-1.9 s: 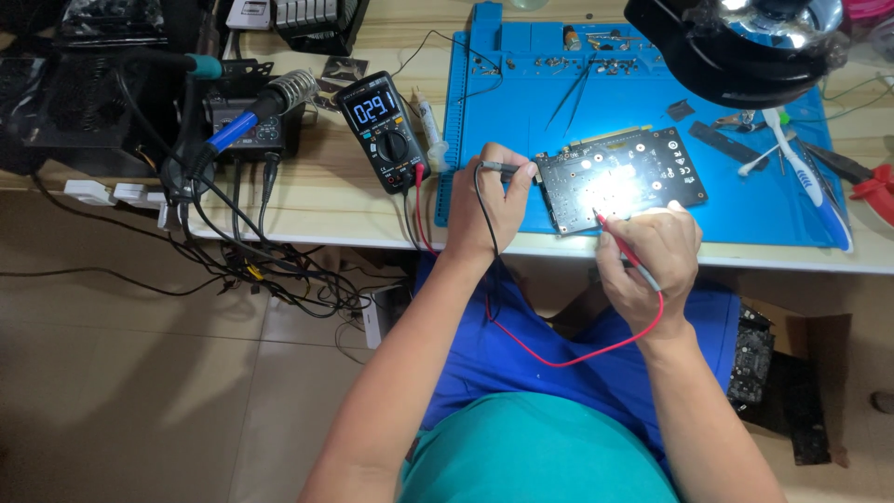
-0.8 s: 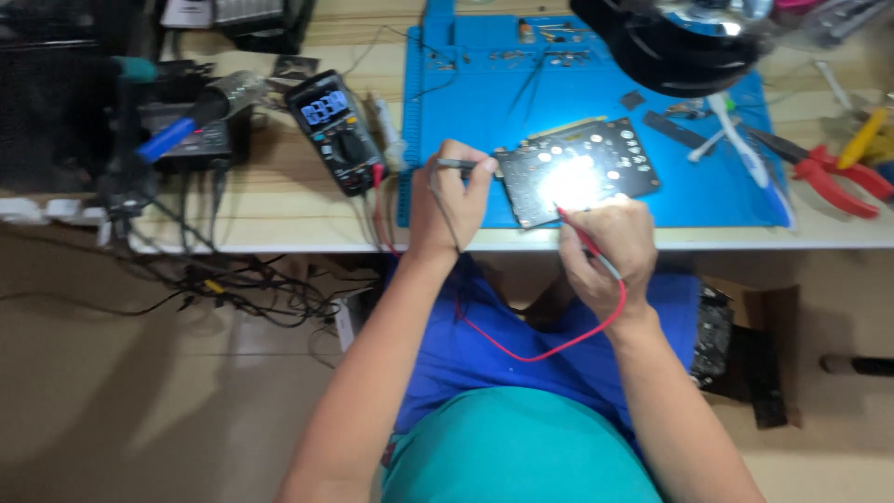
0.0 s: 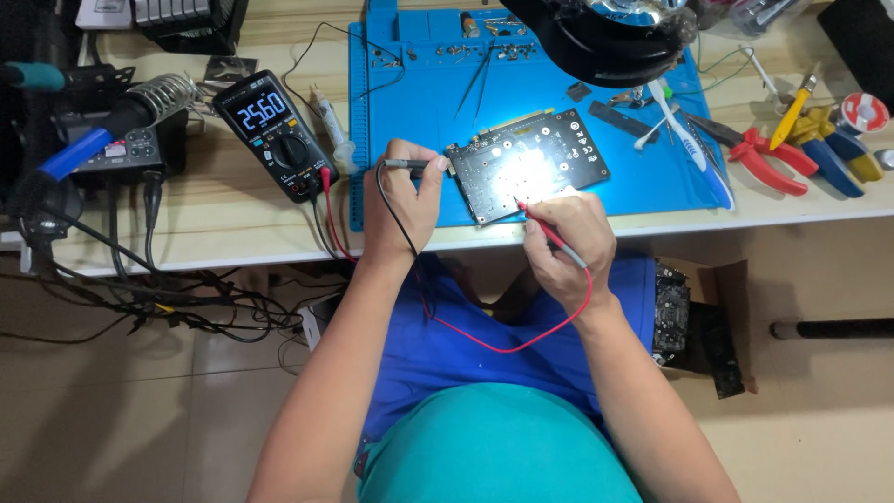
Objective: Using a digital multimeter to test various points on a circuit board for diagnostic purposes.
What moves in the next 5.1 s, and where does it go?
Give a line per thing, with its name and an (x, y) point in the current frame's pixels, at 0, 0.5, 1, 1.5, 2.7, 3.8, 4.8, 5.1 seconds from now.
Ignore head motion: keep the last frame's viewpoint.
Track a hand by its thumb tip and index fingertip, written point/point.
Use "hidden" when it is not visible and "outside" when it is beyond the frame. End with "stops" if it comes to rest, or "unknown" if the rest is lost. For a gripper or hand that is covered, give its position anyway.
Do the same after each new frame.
red multimeter probe: (552, 235) (551, 235) (575, 239) (615, 173) (608, 174) (605, 169) (618, 174) (614, 177)
black multimeter probe: (412, 163) (412, 164) (413, 165) (407, 167) (440, 192) stops
left hand: (440, 155)/(430, 158) (440, 156)/(430, 159) (440, 158)/(431, 160) (426, 153)/(435, 150) (469, 177)/(444, 152) (477, 183)/(448, 148) stops
right hand: (530, 217)/(526, 209) (529, 219)/(525, 211) (547, 218)/(538, 207) (600, 178)/(591, 143) (569, 185)/(584, 151) (558, 193)/(587, 143) (562, 192)/(600, 142) (563, 192)/(594, 147)

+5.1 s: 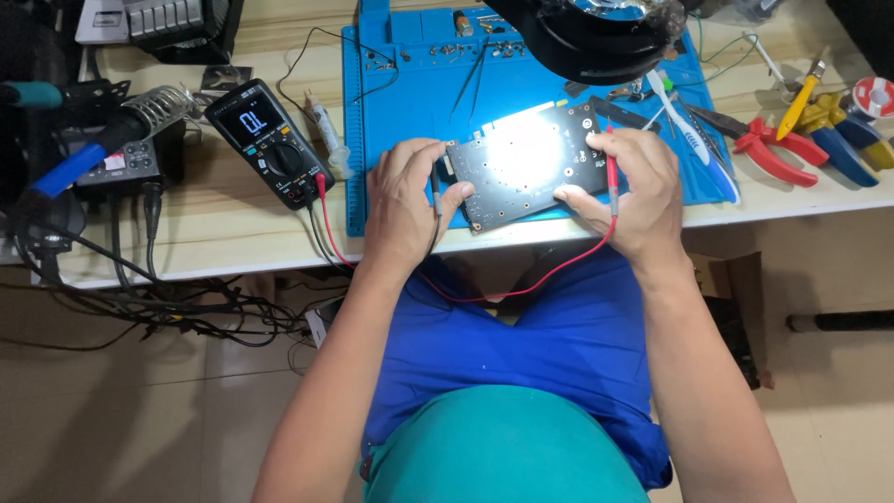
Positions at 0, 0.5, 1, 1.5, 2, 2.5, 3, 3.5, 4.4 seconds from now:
red multimeter probe: (612, 173) (613, 173) (623, 174) (592, 195) (570, 210) stops
black multimeter probe: (436, 193) (418, 185) (404, 164) (410, 163) (408, 163) (407, 162) (407, 162) (414, 164) (414, 164)
left hand: (473, 188)/(446, 155) (426, 170)/(439, 153) (434, 159)/(434, 153) stops
right hand: (560, 190)/(590, 143) (593, 161)/(588, 140) (603, 159)/(600, 127) (552, 186)/(553, 184) (532, 207)/(534, 202) (526, 208)/(529, 203) stops

